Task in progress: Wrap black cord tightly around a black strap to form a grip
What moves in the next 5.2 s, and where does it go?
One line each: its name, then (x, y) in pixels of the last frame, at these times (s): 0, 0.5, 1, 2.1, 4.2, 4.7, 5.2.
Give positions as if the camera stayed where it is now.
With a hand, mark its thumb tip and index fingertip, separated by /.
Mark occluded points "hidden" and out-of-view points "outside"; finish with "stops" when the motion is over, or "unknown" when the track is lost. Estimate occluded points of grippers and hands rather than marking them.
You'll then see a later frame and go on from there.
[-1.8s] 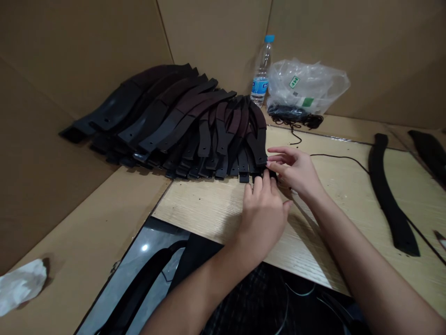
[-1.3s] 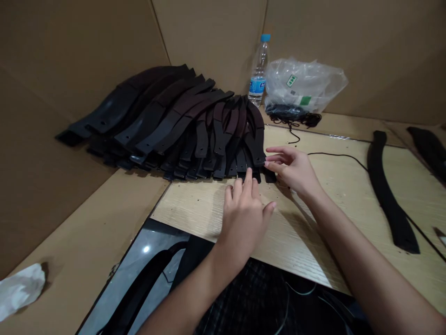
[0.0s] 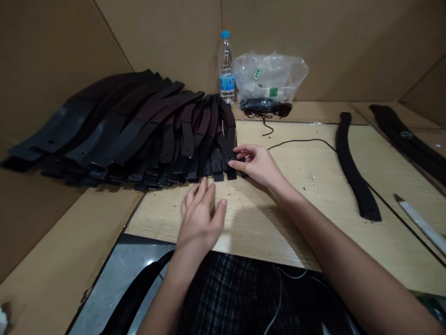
left hand: (222, 198)/(216, 185) (222, 199)/(212, 183) (220, 202)/(215, 187) (86, 168)/(77, 175) (117, 150)/(50, 149) unknown
right hand: (228, 163)/(231, 152) (228, 162)/(230, 151) (230, 162)/(234, 156) (236, 164)/(239, 163) (333, 127)/(319, 127) (419, 158)/(402, 159) (377, 161)/(365, 159)

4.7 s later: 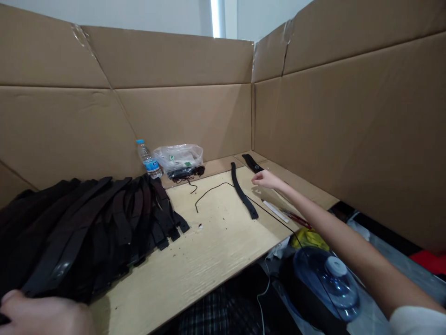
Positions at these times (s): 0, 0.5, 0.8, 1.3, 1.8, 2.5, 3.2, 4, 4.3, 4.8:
right hand: (255, 183)/(252, 184) (243, 190)/(241, 190) (234, 190)/(233, 185) (235, 192)/(235, 189) (236, 194)/(235, 191) (235, 194)/(234, 192) (234, 195)/(232, 194) (238, 195)/(238, 189) stops

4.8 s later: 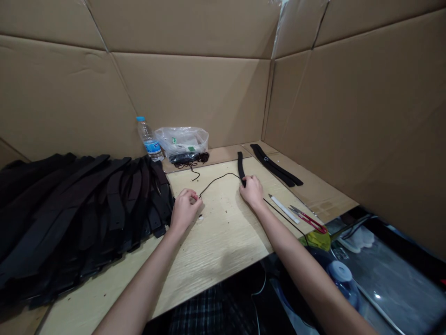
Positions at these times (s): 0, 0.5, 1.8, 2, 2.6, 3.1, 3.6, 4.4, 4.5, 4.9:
thin translucent rubber band: (266, 159) (266, 158) (197, 191) (199, 192) (201, 193) (200, 190) (200, 193) (203, 199) stops
left hand: (198, 199)/(198, 203) (197, 198)/(199, 201) (194, 188)/(195, 191) (196, 189)/(196, 191) (196, 191)/(197, 194) (199, 191)/(196, 191) (197, 192)/(199, 191) (198, 196)/(201, 197) stops
right hand: (243, 186)/(242, 181) (259, 160)/(262, 158) (195, 188)/(198, 190) (197, 188)/(200, 192) (201, 184)/(204, 189) (202, 184)/(205, 190) (199, 186)/(204, 194) (201, 185)/(203, 191) (202, 184)/(204, 190) (203, 180)/(205, 189)

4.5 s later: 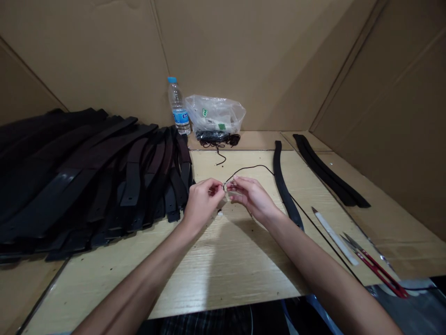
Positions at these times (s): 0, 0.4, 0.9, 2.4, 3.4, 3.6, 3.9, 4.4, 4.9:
thin translucent rubber band: (227, 193) (228, 191) (228, 190) (228, 186) (216, 192) (217, 191) (221, 189) (223, 190) (224, 194)
left hand: (221, 188)/(224, 189) (221, 187)/(223, 189) (220, 188)/(223, 190) (219, 186)/(220, 188) (218, 178)/(212, 178) (219, 177)/(212, 177) (220, 178)/(213, 179) (225, 184)/(219, 185) (224, 187)/(218, 185)
right hand: (230, 176)/(230, 184) (233, 171)/(233, 182) (234, 169)/(234, 180) (233, 174)/(238, 177) (217, 204)/(216, 209) (220, 200)/(218, 204) (226, 186)/(227, 184) (224, 184)/(226, 180) (221, 190)/(224, 182)

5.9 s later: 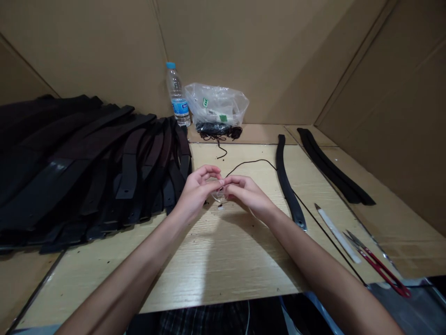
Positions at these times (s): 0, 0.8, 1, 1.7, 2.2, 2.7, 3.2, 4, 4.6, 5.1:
thin translucent rubber band: (218, 189) (225, 186) (222, 182) (225, 179) (227, 178) (234, 182) (231, 183) (229, 181) stops
left hand: (228, 183)/(220, 173) (225, 183)/(219, 173) (222, 177)/(217, 171) (218, 174)/(215, 168) (221, 174)/(220, 165) (220, 172)/(218, 166) (231, 177)/(230, 167) (228, 179)/(228, 172) (226, 177)/(225, 169) (224, 175)/(220, 171)
right hand: (222, 190)/(219, 189) (228, 183)/(229, 179) (227, 187)/(226, 181) (232, 178)/(230, 174) (239, 179)/(233, 174) (258, 195)/(260, 196) (234, 190)/(235, 190) (229, 186)/(226, 185) (234, 180)/(234, 184) (240, 187)/(246, 192)

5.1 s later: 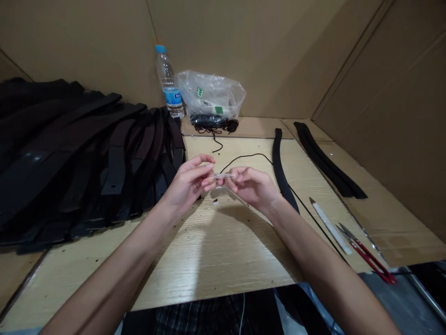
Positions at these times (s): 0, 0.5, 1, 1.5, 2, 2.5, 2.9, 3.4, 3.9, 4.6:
thin translucent rubber band: (222, 176) (229, 172) (231, 178) (234, 171) (222, 171) (219, 171) (219, 171) (219, 177) (217, 172) (222, 171)
left hand: (218, 169)/(215, 165) (215, 167)/(211, 166) (231, 189)/(216, 202) (214, 172)/(194, 190) (213, 165)/(220, 164) (220, 170)/(222, 157) (214, 171)/(214, 184) (219, 174)/(221, 175) (204, 164)/(208, 149) (221, 177)/(220, 159)
right hand: (235, 182)/(241, 187) (255, 153)/(269, 171) (240, 165)/(257, 180) (255, 151)/(270, 167) (229, 175)/(236, 183) (225, 186)/(228, 189) (226, 177)/(223, 182) (227, 175)/(226, 184) (227, 178)/(220, 181) (225, 180)/(221, 176)

